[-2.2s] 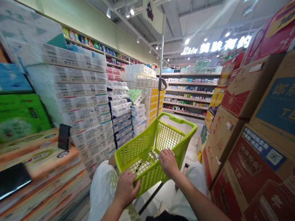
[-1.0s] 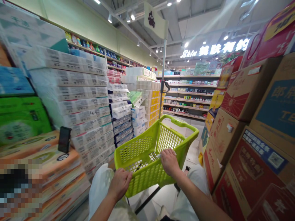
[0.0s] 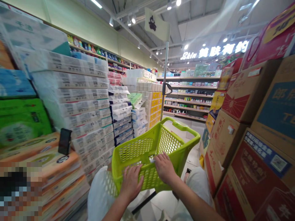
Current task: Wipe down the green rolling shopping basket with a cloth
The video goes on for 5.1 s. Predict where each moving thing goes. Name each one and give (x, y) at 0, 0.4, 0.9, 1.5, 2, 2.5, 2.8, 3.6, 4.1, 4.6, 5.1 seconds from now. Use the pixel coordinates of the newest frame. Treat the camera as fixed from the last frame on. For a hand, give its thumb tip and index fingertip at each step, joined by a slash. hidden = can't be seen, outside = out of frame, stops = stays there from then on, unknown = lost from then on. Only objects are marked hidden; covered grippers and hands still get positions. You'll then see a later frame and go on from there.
small white cloth: (153, 160) (171, 149) (170, 149) (162, 153) (155, 157) (151, 159) (173, 148) (164, 154) (168, 156) (159, 159) (159, 158)
left hand: (141, 176)/(143, 165) (139, 175)/(141, 165) (135, 175)/(138, 164) stops
right hand: (157, 161)/(154, 161) (171, 152)/(169, 153) (173, 150)/(170, 151) (165, 153)/(163, 154) (159, 157)/(157, 158) (154, 159)/(152, 160) (174, 149)/(172, 148) (166, 155)/(163, 156) (169, 156)/(166, 155) (162, 159)/(160, 160) (163, 159)/(160, 159)

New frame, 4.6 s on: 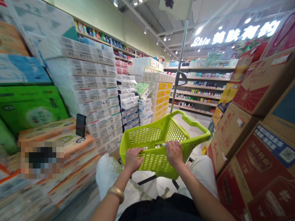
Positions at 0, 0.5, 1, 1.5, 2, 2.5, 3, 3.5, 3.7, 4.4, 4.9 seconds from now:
small white cloth: (165, 145) (165, 144) (154, 148) (155, 148) (173, 143) (167, 144) (158, 147) (163, 147) (156, 149) (159, 149) (162, 148)
right hand: (168, 145)/(165, 146) (168, 145)/(165, 145) (158, 149)/(156, 148) (159, 149)/(157, 148) (174, 144)/(171, 143) (170, 146)/(167, 145) (161, 149)/(158, 148) (166, 148)/(163, 148) (160, 151)/(157, 150) (163, 151)/(159, 150) (166, 150)/(162, 149)

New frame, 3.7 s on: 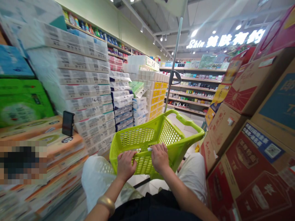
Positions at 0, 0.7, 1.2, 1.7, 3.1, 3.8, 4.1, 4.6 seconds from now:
green rolling shopping basket: (153, 146) (153, 146) (152, 145) (152, 145) (149, 143) stops
small white cloth: (150, 149) (152, 148) (155, 147) (178, 139) (186, 133) (185, 134) (171, 137) (166, 138)
left hand: (134, 160)/(137, 154) (135, 159)/(137, 154) (135, 159)/(137, 154) (134, 158)/(136, 153) (130, 151)/(130, 150) (130, 150)/(130, 149) (127, 148)/(128, 147) (161, 153)/(162, 140)
right hand: (154, 150)/(150, 150) (156, 150)/(152, 149) (159, 150)/(155, 148) (181, 140)/(177, 138) (187, 135)/(184, 133) (187, 135)/(184, 134) (173, 139)/(171, 138) (171, 139)/(168, 138)

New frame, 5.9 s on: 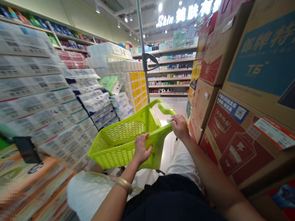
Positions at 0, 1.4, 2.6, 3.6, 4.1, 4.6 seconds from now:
green rolling shopping basket: (135, 137) (141, 133) (139, 129) (133, 128) (132, 129) (130, 129)
small white cloth: (171, 120) (175, 122) (145, 135) (142, 136) (141, 136) (144, 131)
left hand: (150, 145)/(149, 134) (155, 143)/(153, 134) (132, 134)/(133, 129) (147, 142)/(140, 130) (142, 143)/(138, 135) (140, 143)/(137, 138)
right hand: (173, 121)/(170, 121) (178, 123)/(174, 123) (150, 139)/(144, 135) (150, 137)/(142, 134) (148, 136)/(141, 136) (148, 130)/(143, 131)

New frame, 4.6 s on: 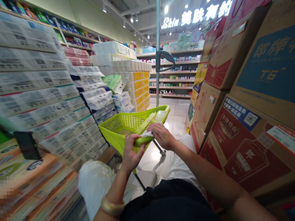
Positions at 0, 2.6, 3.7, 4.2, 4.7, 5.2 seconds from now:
small white cloth: (148, 133) (130, 123) (140, 124) (155, 116) (147, 119) (136, 124)
left hand: (144, 144)/(141, 140) (130, 126)/(127, 132) stops
right hand: (153, 132)/(148, 133) (131, 121)/(133, 124) (144, 128)/(139, 123) (159, 119)/(155, 116) (151, 121)/(147, 118) (139, 124)/(136, 123)

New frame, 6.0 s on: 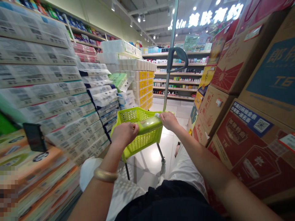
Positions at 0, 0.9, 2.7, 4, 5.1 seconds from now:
green rolling shopping basket: (139, 131) (145, 130) (140, 130) stops
small white cloth: (158, 115) (163, 122) (151, 98) (118, 40) (141, 116)
left hand: (137, 126)/(134, 131) (123, 123)/(123, 126) (144, 129)/(148, 130) (130, 75)/(125, 56) (128, 94)/(121, 85)
right hand: (160, 114)/(159, 119) (167, 122)/(162, 124) (148, 101)/(151, 90) (116, 37)/(95, 15) (141, 115)/(135, 114)

